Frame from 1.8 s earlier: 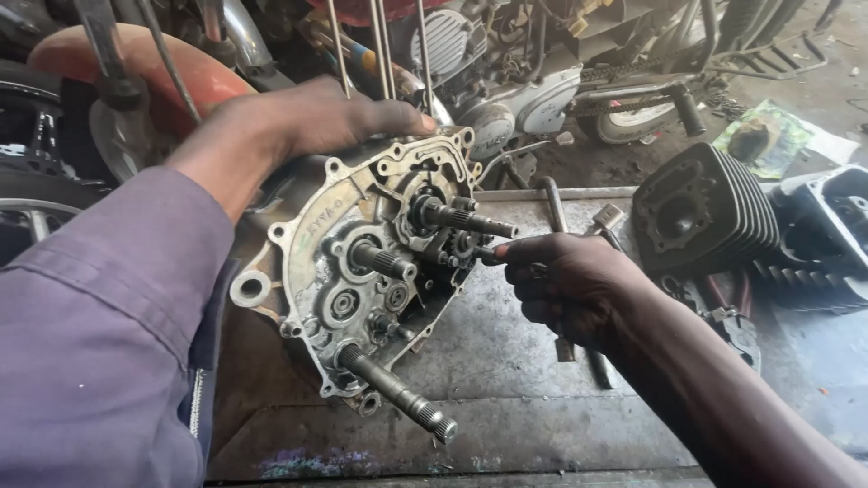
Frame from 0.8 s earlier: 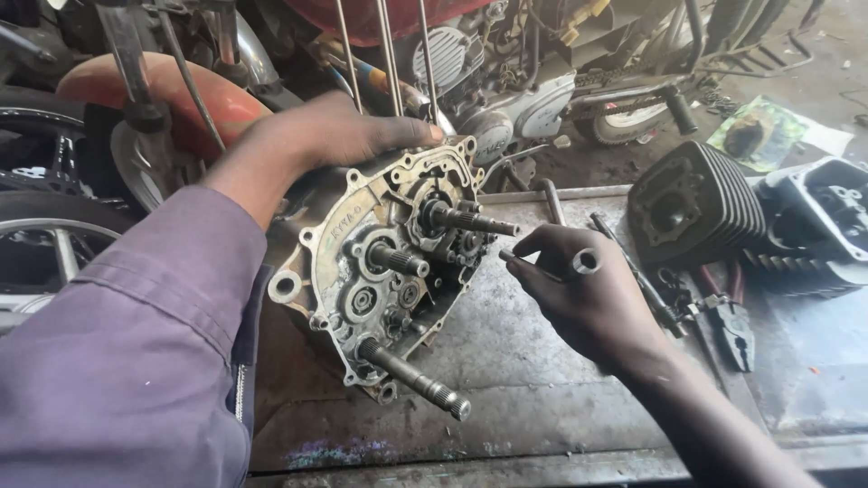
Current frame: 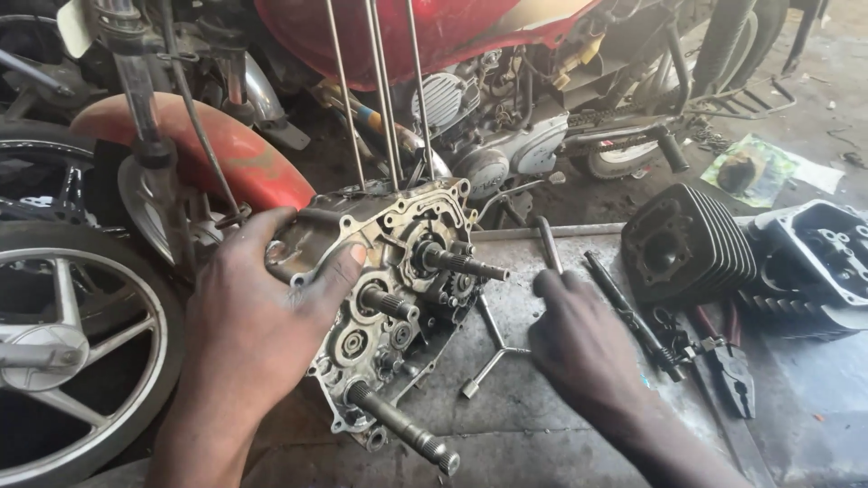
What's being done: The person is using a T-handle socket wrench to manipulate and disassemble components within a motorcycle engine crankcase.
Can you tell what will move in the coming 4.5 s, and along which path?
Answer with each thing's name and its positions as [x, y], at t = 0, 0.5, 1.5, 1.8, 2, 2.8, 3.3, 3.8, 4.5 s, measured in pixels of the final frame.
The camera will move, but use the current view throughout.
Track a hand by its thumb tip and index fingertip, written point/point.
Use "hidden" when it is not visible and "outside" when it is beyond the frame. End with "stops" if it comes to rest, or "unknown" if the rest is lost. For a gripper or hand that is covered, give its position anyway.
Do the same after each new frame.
L-shaped metal wrench bar: [564, 298] [576, 308] [560, 312] [546, 316] [583, 303] [563, 312] [638, 295] [577, 311] [590, 309]
right hand: [555, 323]/[539, 302] [563, 316]/[576, 302] [567, 343]/[557, 412] [548, 337]/[543, 408] [583, 339]/[541, 407] [556, 327]/[543, 392] [615, 314]/[577, 383] [559, 321]/[549, 399] [583, 313]/[551, 381]

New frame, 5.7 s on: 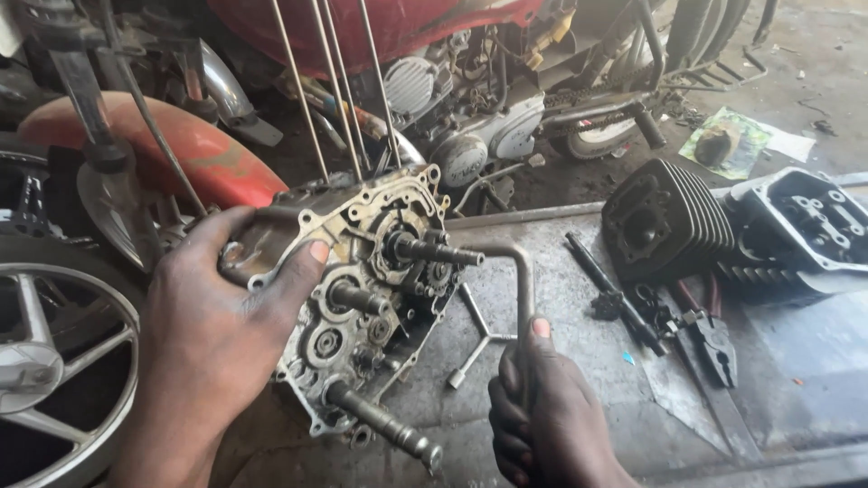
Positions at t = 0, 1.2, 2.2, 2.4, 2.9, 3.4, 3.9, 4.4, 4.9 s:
L-shaped metal wrench bar: [526, 328] [560, 354] [556, 353] [517, 368] [562, 349] [516, 356] [551, 347] [528, 363] [535, 371]
left hand: [319, 247]/[287, 233] [302, 256]/[274, 216] [300, 256]/[276, 215] [302, 255]/[276, 218] [303, 254]/[278, 217] [302, 255]/[279, 223] [301, 253]/[281, 224] [304, 256]/[273, 218] [300, 258]/[271, 224]
right hand: [540, 316]/[517, 390] [574, 361]/[532, 432] [576, 353]/[537, 427] [529, 356]/[515, 435] [581, 344]/[540, 421] [524, 345]/[517, 426] [565, 348]/[525, 415] [541, 345]/[520, 416] [544, 354]/[517, 401]

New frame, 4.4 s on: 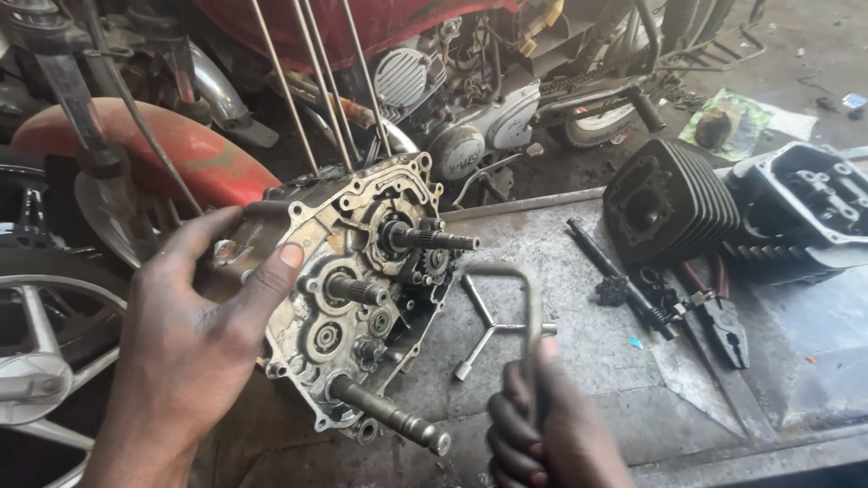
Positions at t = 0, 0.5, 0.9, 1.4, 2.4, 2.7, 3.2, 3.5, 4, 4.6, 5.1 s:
L-shaped metal wrench bar: [532, 352] [539, 361] [513, 371] [559, 354] [572, 347] [533, 355] [570, 359] [565, 353] [540, 370] [486, 385] [525, 385]
left hand: [295, 251]/[263, 214] [292, 252]/[262, 220] [292, 251]/[267, 219] [295, 249]/[270, 219] [295, 249]/[265, 218] [297, 246]/[267, 219] [294, 249]/[264, 222] [295, 246]/[265, 218] [289, 252]/[263, 221] [289, 253]/[269, 224] [282, 256]/[272, 232]
right hand: [545, 334]/[526, 407] [548, 343]/[522, 392] [519, 343]/[506, 398] [579, 341]/[535, 386] [600, 316]/[557, 359] [545, 327]/[522, 394] [598, 331]/[549, 379] [581, 319]/[543, 369] [598, 308]/[539, 368] [495, 411]/[442, 444] [516, 422]/[456, 451]

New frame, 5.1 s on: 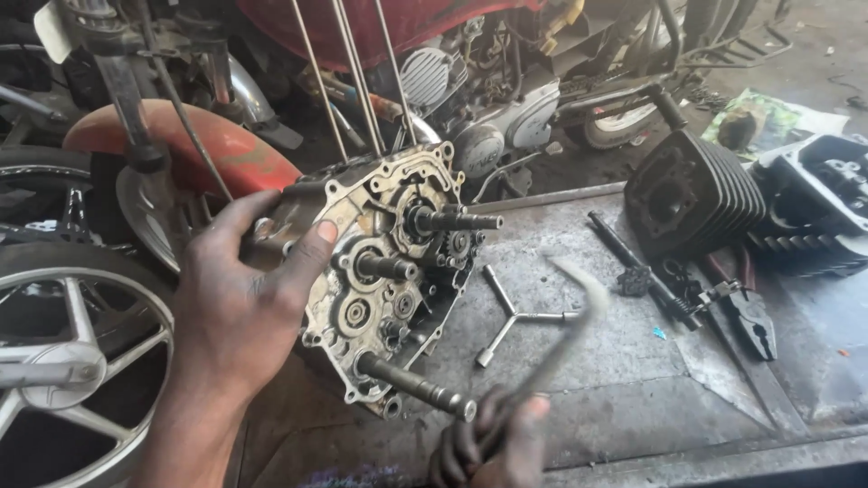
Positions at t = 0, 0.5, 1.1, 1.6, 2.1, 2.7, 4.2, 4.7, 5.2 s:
Y-shaped three-way socket wrench: [514, 317] [514, 317] [514, 317] [514, 317] [514, 317] [514, 317] [514, 317] [514, 317] [533, 288]
L-shaped metal wrench bar: [552, 366] [515, 360] [498, 361] [555, 356] [500, 356] [588, 344] [559, 297] [577, 272] [606, 286]
right hand: [542, 401]/[482, 429] [520, 388]/[473, 432] [508, 385]/[468, 435] [549, 391]/[488, 426] [513, 375]/[469, 423] [587, 375]/[525, 413] [549, 303]/[545, 321] [585, 268]/[577, 261] [524, 286]/[540, 294]

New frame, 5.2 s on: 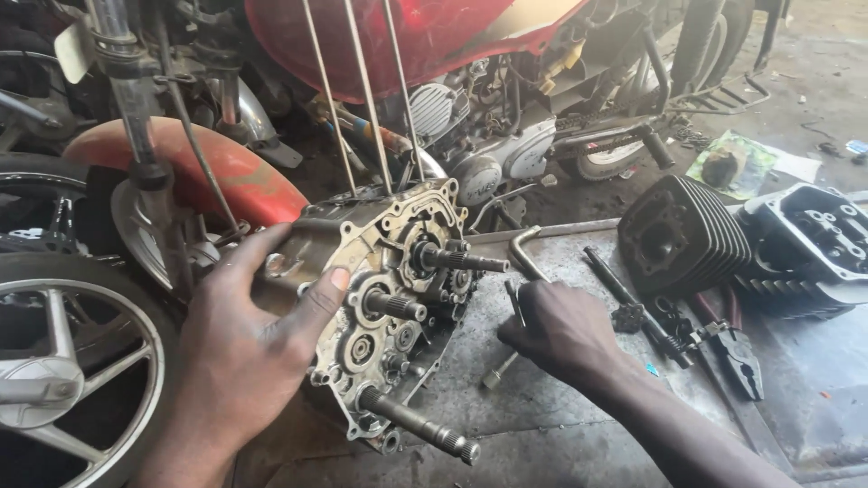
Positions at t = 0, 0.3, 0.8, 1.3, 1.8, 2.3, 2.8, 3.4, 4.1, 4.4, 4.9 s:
Y-shaped three-way socket wrench: [526, 336] [560, 289] [569, 285] [561, 306] [563, 287] [562, 288] [565, 290] [560, 298] [559, 288] [572, 277] [542, 266]
left hand: [340, 274]/[317, 235] [337, 268]/[306, 230] [334, 268]/[310, 230] [335, 267]/[305, 228] [334, 267]/[309, 229] [332, 290]/[305, 226] [339, 316]/[275, 255] [339, 321]/[279, 258] [187, 265]/[240, 243] [258, 206]/[312, 208] [305, 201]/[350, 207]
right hand: [515, 325]/[530, 334] [527, 259]/[534, 277] [543, 263]/[543, 282] [530, 296]/[515, 282] [524, 283]/[501, 286] [516, 282]/[505, 287] [498, 276]/[499, 290] [485, 290]/[493, 310] [497, 294]/[497, 297] [507, 286]/[508, 288] [504, 294]/[504, 294]

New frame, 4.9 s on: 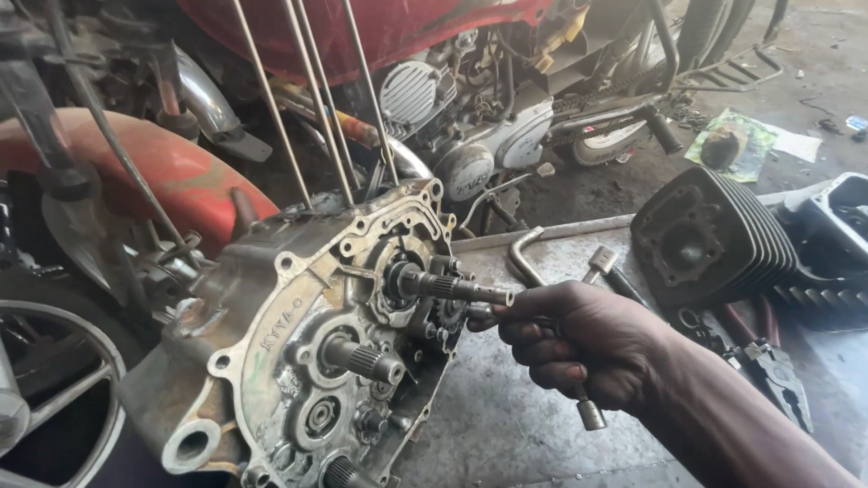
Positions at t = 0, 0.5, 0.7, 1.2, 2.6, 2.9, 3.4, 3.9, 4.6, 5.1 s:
Y-shaped three-way socket wrench: [562, 323] [576, 310] [577, 306] [566, 314] [563, 332] [569, 328] [591, 335] [569, 306] [552, 299] [559, 294]
engine crankcase with shafts and studs: [319, 350] [312, 355] [310, 359] [306, 353] [340, 360] [340, 356] [342, 372] [336, 368] [338, 358] [343, 350]
left hand: [236, 210]/[302, 211] [317, 275]/[336, 262] [303, 288]/[321, 269] [244, 291]/[262, 260] [380, 305]/[254, 153] [353, 322]/[311, 195] [353, 328]/[333, 198] [367, 319]/[310, 192] [391, 71]/[358, 116] [394, 114]/[379, 136]
right hand: [502, 315]/[502, 316] [504, 306]/[492, 315] [505, 311]/[499, 311] [501, 326]/[499, 312] [508, 326]/[494, 330] [505, 316]/[499, 309] [524, 329]/[505, 319] [501, 290]/[491, 293] [498, 285]/[481, 282] [495, 282]/[489, 280]

